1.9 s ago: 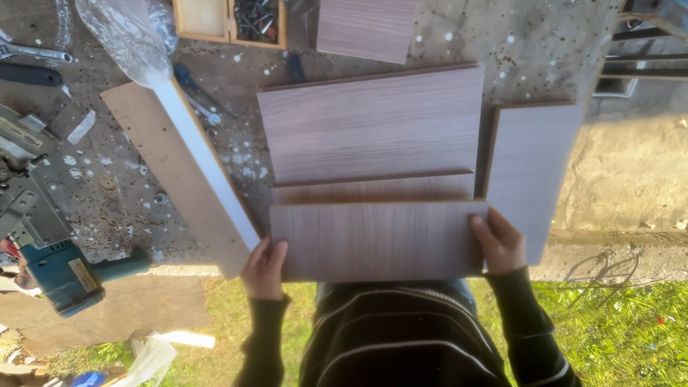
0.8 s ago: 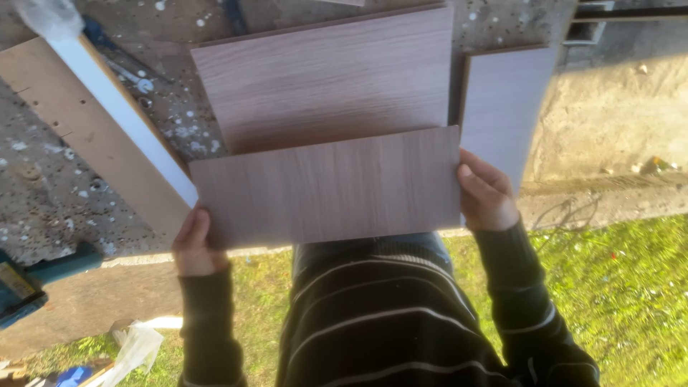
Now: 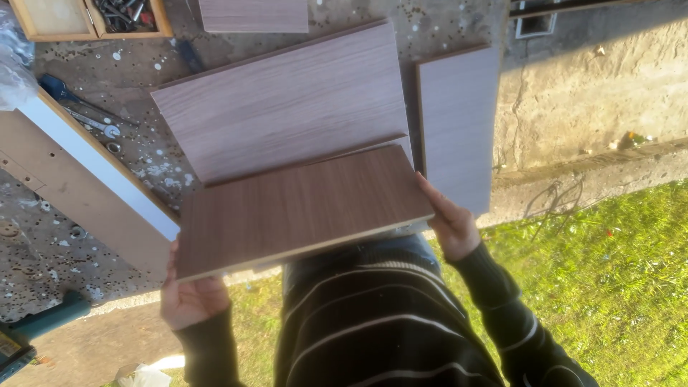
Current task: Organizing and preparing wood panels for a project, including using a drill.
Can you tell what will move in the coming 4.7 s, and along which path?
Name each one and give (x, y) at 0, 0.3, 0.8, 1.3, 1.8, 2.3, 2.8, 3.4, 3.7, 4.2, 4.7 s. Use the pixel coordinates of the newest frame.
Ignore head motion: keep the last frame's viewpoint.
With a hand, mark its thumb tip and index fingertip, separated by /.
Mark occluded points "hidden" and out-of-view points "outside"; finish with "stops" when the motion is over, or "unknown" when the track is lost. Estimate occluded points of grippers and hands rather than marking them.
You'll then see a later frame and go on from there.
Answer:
narrow wood-grain panel: (303, 212) (307, 214) (309, 204) (310, 201) (311, 201) (302, 175) (306, 161) (290, 158) (285, 154) (307, 152) (326, 149)
stack of narrow wood-grain panels: (457, 134) (457, 134) (457, 134) (457, 134) (457, 134) (457, 134) (457, 134) (469, 106) outside outside outside
left hand: (168, 266)/(177, 244) (225, 269)/(217, 259) (222, 254)/(208, 243) (229, 241)/(215, 231) (231, 230)/(214, 228) (179, 215)/(181, 186) (247, 182)/(249, 179) (233, 181)/(239, 186) (229, 176)/(236, 186) (244, 177)/(240, 171) (256, 160)/(253, 159)
right hand: (433, 213)/(424, 177) (419, 219)/(418, 192) (413, 200)/(420, 173) (403, 193)/(417, 170) (401, 190)/(413, 168) (398, 188)/(412, 168) (404, 196)/(419, 177) (465, 189)/(462, 190) (457, 94)/(458, 103) (427, 115)/(430, 111) (415, 180)/(423, 161)

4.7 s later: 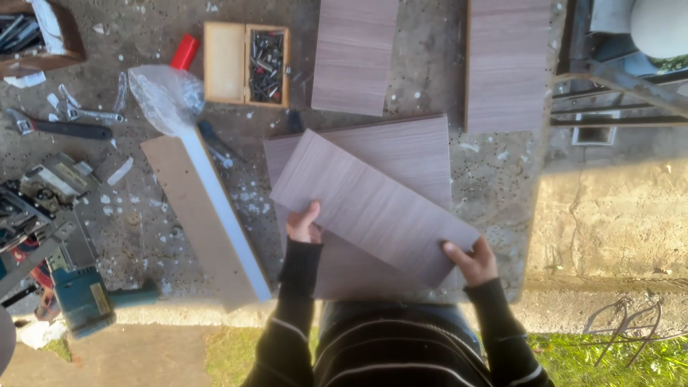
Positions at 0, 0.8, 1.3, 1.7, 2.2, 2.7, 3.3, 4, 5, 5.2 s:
narrow wood-grain panel: (372, 206) (355, 45) (362, 43) (371, 49) (443, 194) (502, 220) (490, 195) stops
large square wood-grain panels: (392, 156) (392, 156) (392, 156) (392, 156) (392, 156) (372, 210) (368, 212) (385, 233) (214, 45) (203, 46)
left hand: (314, 203)/(311, 203) (313, 215)/(315, 203) (326, 125)/(302, 107) (346, 152)/(338, 153) (416, 287)/(409, 268) (317, 258)/(295, 250) (302, 256)/(284, 257) (277, 261)/(290, 275) (115, 70)/(124, 101) (105, 86)/(104, 101)
right hand: (447, 246)/(458, 233) (370, 115)/(364, 116) (387, 103)/(405, 87) (417, 126)/(422, 128) (477, 220)/(480, 230) (512, 250)/(531, 253) (434, 248)/(458, 236) (465, 237)/(465, 242) (289, 59)/(302, 87) (279, 83)/(307, 86)

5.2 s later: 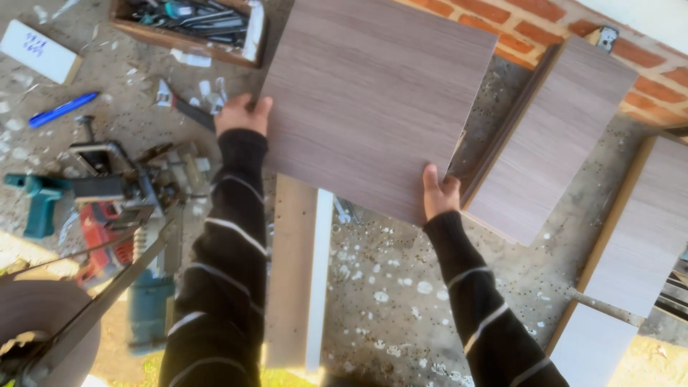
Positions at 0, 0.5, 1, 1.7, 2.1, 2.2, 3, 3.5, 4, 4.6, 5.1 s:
red corded drill: (99, 239) (99, 239) (99, 239) (99, 239) (99, 239) (99, 239) (99, 239) (99, 239) (99, 239) (93, 197) (98, 170)
metal drill bit: hidden hidden hidden (74, 130) (74, 130) (74, 130) (74, 130) (74, 130) (74, 130) (74, 130) (51, 88)
small teal plastic tool: (39, 200) (39, 200) (39, 200) (39, 200) (39, 200) (39, 200) (39, 200) (39, 200) (39, 200) (53, 169) outside
left hand: (270, 101)/(254, 108) (298, 314)/(293, 309) outside (106, 323)/(115, 316) (67, 311)/(76, 304) (72, 307)/(80, 299) (78, 240)/(89, 233) (65, 253)/(77, 246) (50, 216)/(61, 211) (46, 184)/(26, 140) outside
right hand: (430, 169)/(443, 176) (380, 308)/(391, 288) (350, 352)/(358, 327) (386, 351)/(391, 319) (383, 357)/(392, 320) (377, 363)/(388, 330) (193, 367)/(204, 366) (141, 327)/(151, 303) (108, 273)/(140, 250) (59, 200)/(104, 178) (62, 161)/(88, 139)

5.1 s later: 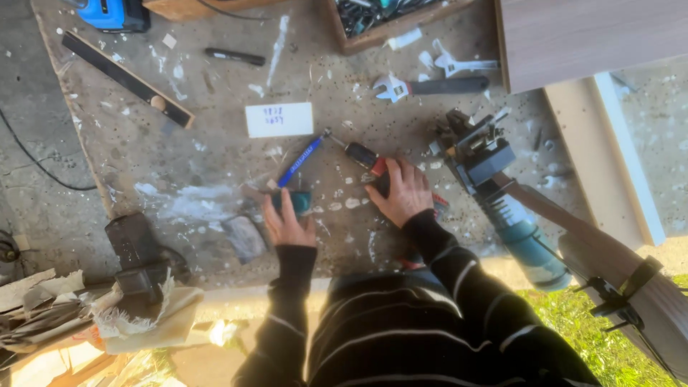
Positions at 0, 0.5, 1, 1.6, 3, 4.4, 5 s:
red corded drill: (400, 185) (404, 194) (392, 189) (398, 210) (421, 241) (374, 228) (374, 213)
metal drill bit: (335, 140) (340, 147) (340, 146) (349, 178) (443, 214) (260, 201) (278, 171)
small teal plastic tool: (292, 203) (291, 220) stops
left hand: (311, 219)/(287, 191) (357, 176)/(351, 169) (363, 144)/(368, 148) (398, 190)/(387, 186) (452, 240)/(444, 242) (315, 213)/(312, 196) (346, 192)/(335, 193)
right hand: (372, 194)/(390, 162) (377, 190)/(396, 161) (381, 196)/(400, 164) (391, 235)/(402, 192) (405, 241)/(409, 245) (390, 265)/(383, 256) (393, 255)/(376, 248)

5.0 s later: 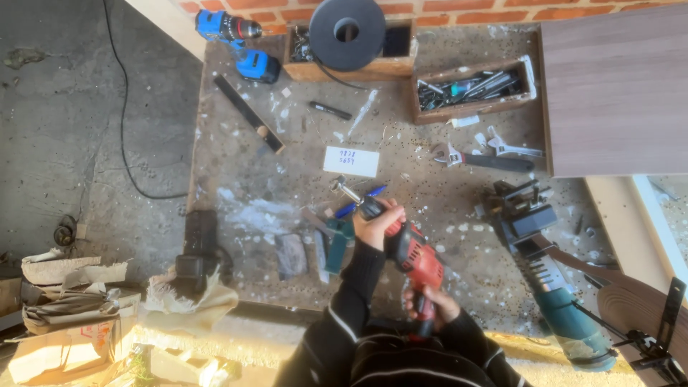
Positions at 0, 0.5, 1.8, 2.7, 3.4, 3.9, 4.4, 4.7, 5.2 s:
red corded drill: (414, 254) (408, 250) (437, 234) (435, 225) (437, 231) (435, 232) (436, 230) (431, 231) (425, 220)
metal drill bit: (346, 190) (337, 189) (410, 162) hidden hidden hidden hidden hidden hidden
black roll of edge banding: (347, 31) (347, 31) (347, 31) (347, 31) (342, 34) (294, 102) (324, 69) (341, 40) (343, 37)
left hand: (400, 217)/(391, 215) (375, 204)/(372, 195) (416, 162)/(411, 162) (398, 76)/(395, 75) (330, 36)/(303, 29) (286, 109)/(267, 106) (312, 76)/(286, 68) (330, 49)/(295, 24) (340, 160)/(313, 145)
right hand: (428, 292)/(411, 286) (422, 286)/(411, 284) (447, 259)/(474, 246) (425, 184)/(434, 179) (425, 184)/(434, 179) (424, 186)/(433, 180) (423, 187)/(432, 180) (422, 184)/(431, 178) (423, 181)/(433, 178)

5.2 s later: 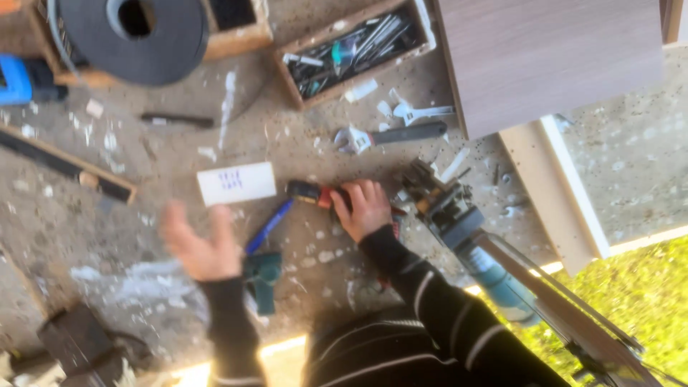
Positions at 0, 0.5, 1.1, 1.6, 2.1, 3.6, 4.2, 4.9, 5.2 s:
red corded drill: (349, 204) (352, 179) (373, 166) (373, 166) hidden hidden hidden hidden hidden
left hand: (221, 209)/(173, 203) (341, 346)/(315, 340) outside outside outside outside outside outside outside
right hand: (334, 195)/(345, 188) (330, 208)/(337, 207) (322, 340)/(299, 330) (317, 322)/(290, 309) outside outside outside outside outside

